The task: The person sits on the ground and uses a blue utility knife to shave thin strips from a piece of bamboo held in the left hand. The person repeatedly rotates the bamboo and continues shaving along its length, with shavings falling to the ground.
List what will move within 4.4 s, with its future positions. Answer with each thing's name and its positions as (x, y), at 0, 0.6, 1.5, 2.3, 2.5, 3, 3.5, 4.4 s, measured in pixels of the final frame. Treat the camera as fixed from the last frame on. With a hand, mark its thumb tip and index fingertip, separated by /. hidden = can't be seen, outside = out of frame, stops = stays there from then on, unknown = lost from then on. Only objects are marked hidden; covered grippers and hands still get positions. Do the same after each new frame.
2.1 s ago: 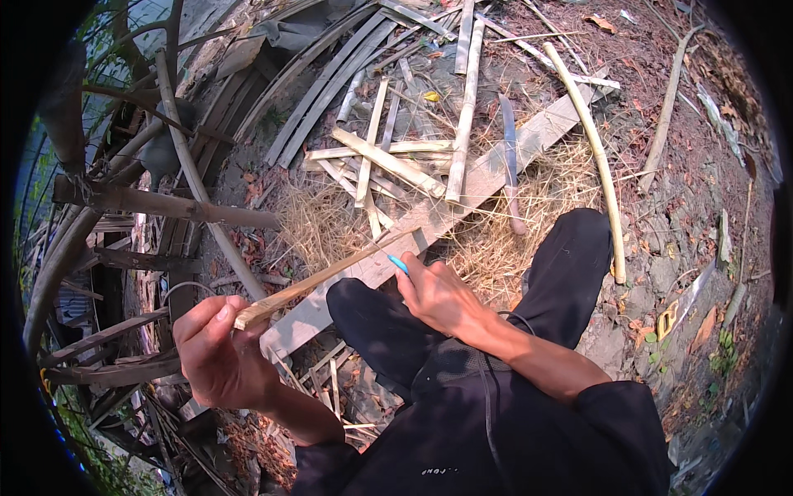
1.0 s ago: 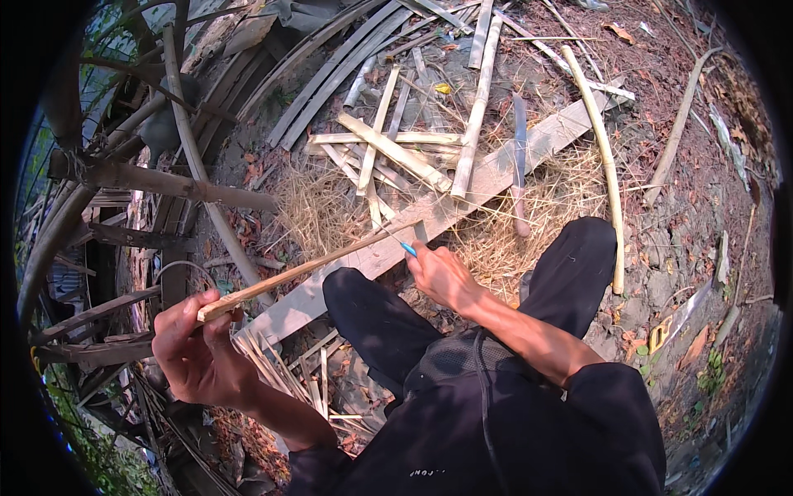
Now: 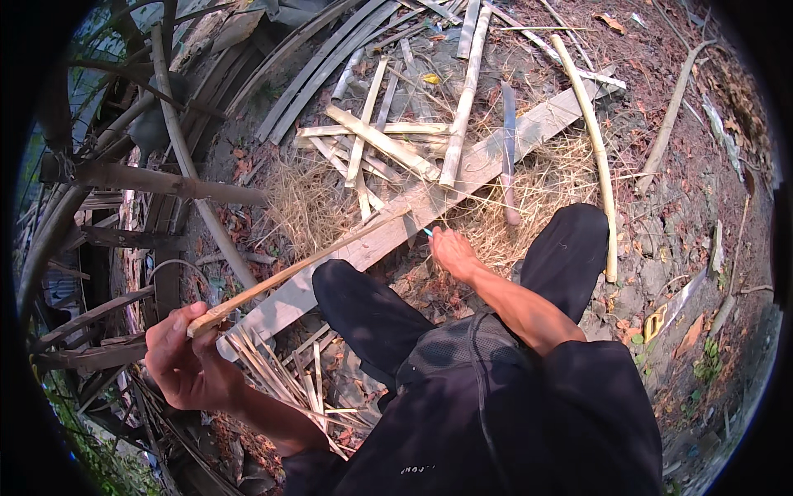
flat bamboo strip: (294, 269) (300, 275) (315, 282) (317, 295) (311, 287) (306, 283) (266, 286) (273, 291)
blue-handled utility knife: (428, 232) (438, 236) (429, 224) (412, 248) (422, 234) (411, 223) (426, 226) (416, 216)
left hand: (196, 328)/(178, 322) (200, 343)/(175, 335) (230, 385)/(194, 368) (242, 367)/(209, 359) (235, 367)/(201, 355) (217, 351)/(192, 346) (222, 321)/(195, 322) (235, 340)/(204, 338)
right hand: (433, 245)/(440, 242) (434, 238)/(443, 239) (428, 230)/(437, 229) (419, 257)/(424, 253) (421, 244)/(428, 246) (412, 231)/(418, 230) (426, 230)/(436, 230) (418, 226)/(425, 222)

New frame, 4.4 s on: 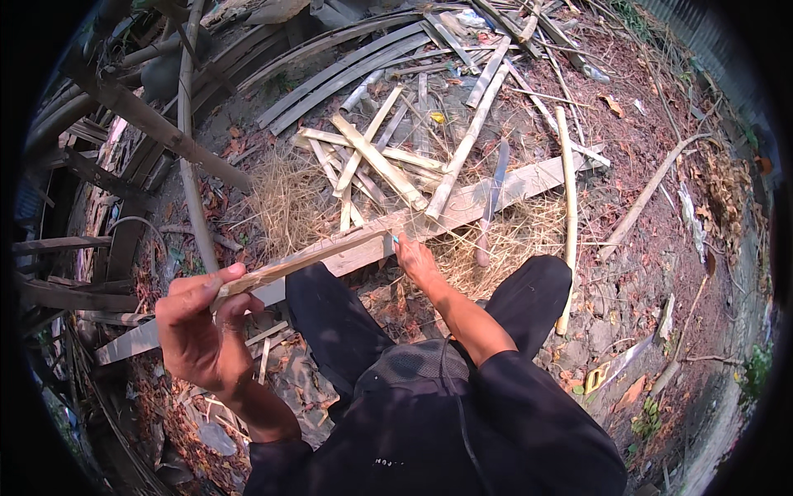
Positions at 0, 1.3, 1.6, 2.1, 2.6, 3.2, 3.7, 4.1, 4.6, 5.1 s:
flat bamboo strip: (302, 260) (285, 273) (294, 281) (292, 278) (299, 275) (293, 279) (291, 275) (290, 279) (297, 258) (314, 277)
blue-handled utility knife: (395, 241) (399, 236) (384, 240) (398, 236) (392, 246) (396, 239) (394, 236) (375, 258) (396, 244) (372, 251)
left hand: (245, 301)/(212, 291) (208, 314)/(188, 307) (219, 338)/(192, 325) (215, 330)/(192, 320) (211, 319)/(189, 314) (203, 325)/(184, 322) (202, 336)/(182, 328) (221, 331)/(190, 314) (204, 287)/(181, 286) (238, 309)/(211, 318)
right hand: (395, 250)/(402, 248) (396, 238)/(402, 239) (389, 246)/(395, 243) (397, 242)/(402, 245) (395, 251)/(401, 251) (393, 243)/(400, 239) (398, 245)/(402, 245) (379, 266)/(384, 260) (395, 248)/(400, 248) (374, 259)/(377, 252)

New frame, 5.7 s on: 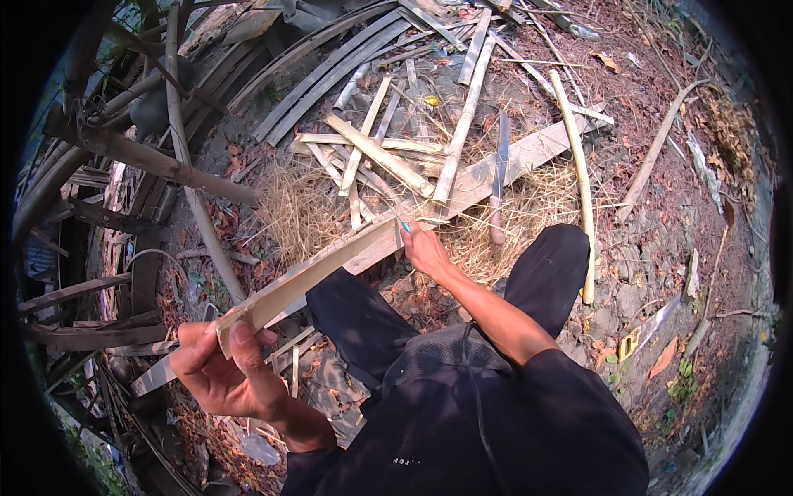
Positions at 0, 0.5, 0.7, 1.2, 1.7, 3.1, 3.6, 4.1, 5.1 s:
flat bamboo strip: (305, 281) (321, 288) (311, 283) (327, 275) (330, 270) (321, 266) (309, 262) (319, 259) (307, 271)
blue-handled utility knife: (405, 227) (423, 241) (409, 230) (375, 262) (394, 252) (384, 250) (389, 241) (410, 240) (391, 233)
left hand: (234, 327)/(210, 332) (248, 347)/(220, 346) (238, 345)/(210, 341) (262, 342)/(225, 345) (252, 341)/(220, 341) (241, 341)/(207, 335) (216, 324)/(189, 323) (219, 330)/(188, 327) (218, 325)/(207, 335)
right hand: (406, 236)/(412, 236) (426, 242)/(432, 243) (410, 238)/(417, 238) (380, 275)/(385, 265) (398, 260)/(403, 255) (397, 252)/(404, 252) (397, 243)/(403, 242) (411, 246)/(416, 244) (396, 236)/(402, 236)

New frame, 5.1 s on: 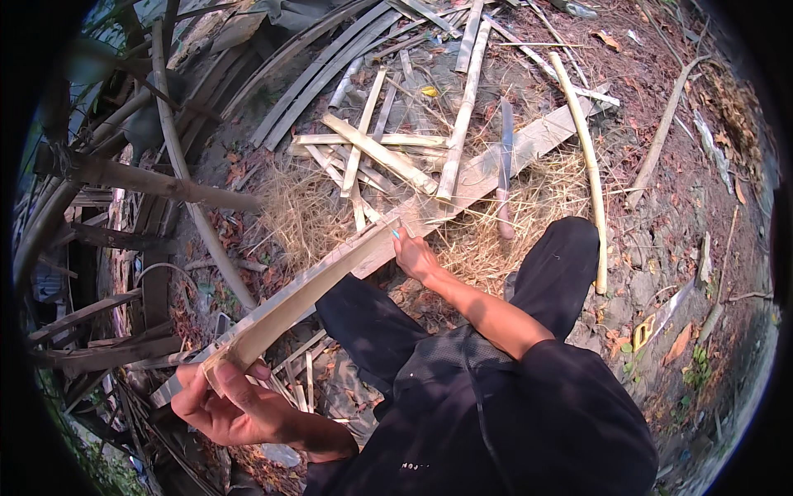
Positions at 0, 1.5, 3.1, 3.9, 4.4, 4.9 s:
flat bamboo strip: (300, 301) (299, 301) (312, 289) (300, 281) (297, 265) (305, 273)
blue-handled utility knife: (395, 234) (417, 240) (385, 257) (354, 283) (360, 269) (346, 265)
left hand: (217, 364)/(208, 374) (221, 364)/(210, 373) (250, 348)/(210, 355) (237, 329)/(208, 316) (226, 302)/(195, 293) (235, 304)/(210, 305)
right hand: (401, 237)/(407, 237) (418, 251)/(424, 249) (396, 272)/(397, 259) (361, 300)/(368, 282) (368, 296)/(374, 275) (359, 298)/(371, 282)

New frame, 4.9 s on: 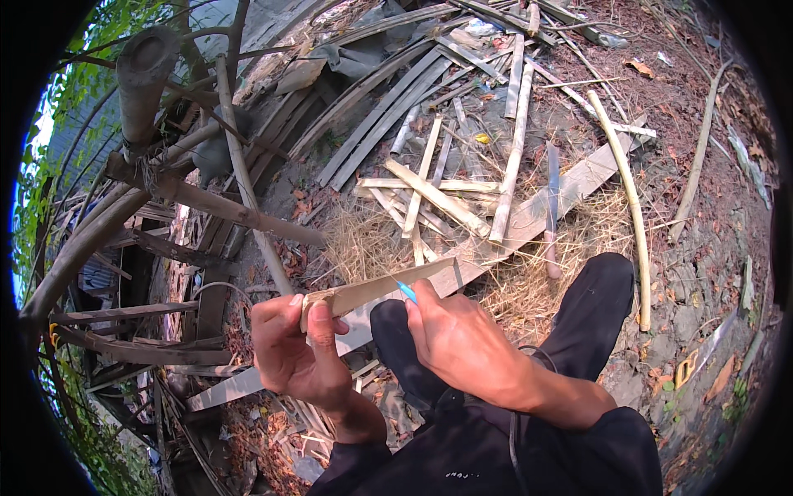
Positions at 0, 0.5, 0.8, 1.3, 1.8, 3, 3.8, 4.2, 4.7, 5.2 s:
flat bamboo strip: (374, 288) (381, 287) (386, 294) (376, 286) (374, 284) (389, 299) (396, 289) stops
blue-handled utility knife: (405, 289) (413, 290) (470, 292) (419, 295) (473, 269) (458, 291) (447, 279) (426, 294) (432, 291) (472, 281)
left hand: (317, 306)/(298, 303) (324, 310)/(296, 301) (326, 322)/(300, 309) (305, 315)/(277, 314) (301, 307)/(276, 305) (318, 324)/(293, 315) (326, 320)/(298, 315) (332, 319)/(300, 321) (334, 324)/(300, 323) (322, 332)/(290, 327)
right hand: (414, 316)/(424, 304) (420, 310)/(431, 294) (476, 302)/(480, 297) (426, 310)/(435, 299) (472, 278)/(477, 280) (460, 302)/(469, 300) (450, 294)/(460, 291) (437, 310)/(443, 286) (447, 298)/(457, 294) (473, 286)/(477, 287)

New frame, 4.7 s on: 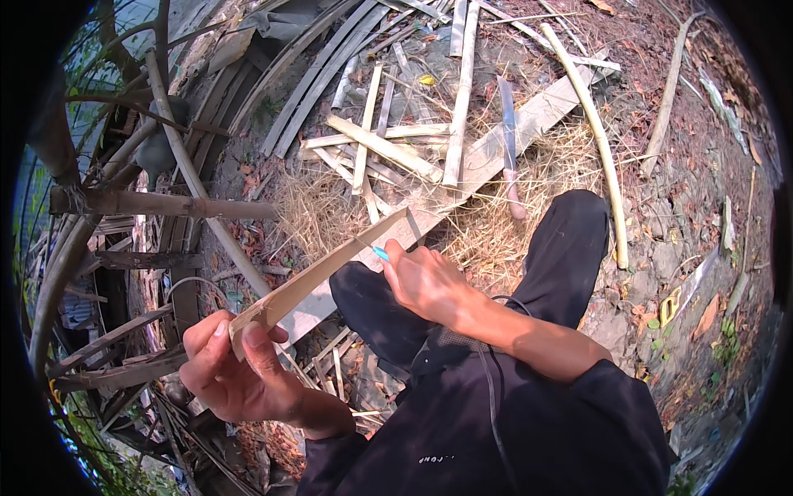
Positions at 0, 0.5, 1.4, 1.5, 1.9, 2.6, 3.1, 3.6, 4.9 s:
flat bamboo strip: (315, 274) (313, 274) (316, 273) (315, 274) (306, 269) (301, 270) (299, 273) (265, 283) (287, 254)
blue-handled utility knife: (379, 253) (427, 233) (417, 220) (410, 227) (423, 225) (430, 219) (413, 221) (372, 218) (335, 262)
left hand: (249, 325)/(215, 331) (239, 336)/(208, 337) (237, 371)/(205, 355) (239, 371)/(204, 357) (212, 345)/(194, 343) (213, 342)/(196, 344) (220, 339)/(197, 340) (235, 339)/(203, 321) (225, 285)/(200, 276)
right hand: (396, 259)/(408, 252) (429, 239)/(434, 239) (419, 231)/(425, 231) (419, 230)/(425, 230) (423, 228)/(429, 227) (427, 224)/(433, 222) (420, 228)/(425, 229) (381, 233)/(385, 226) (342, 282)/(352, 260)

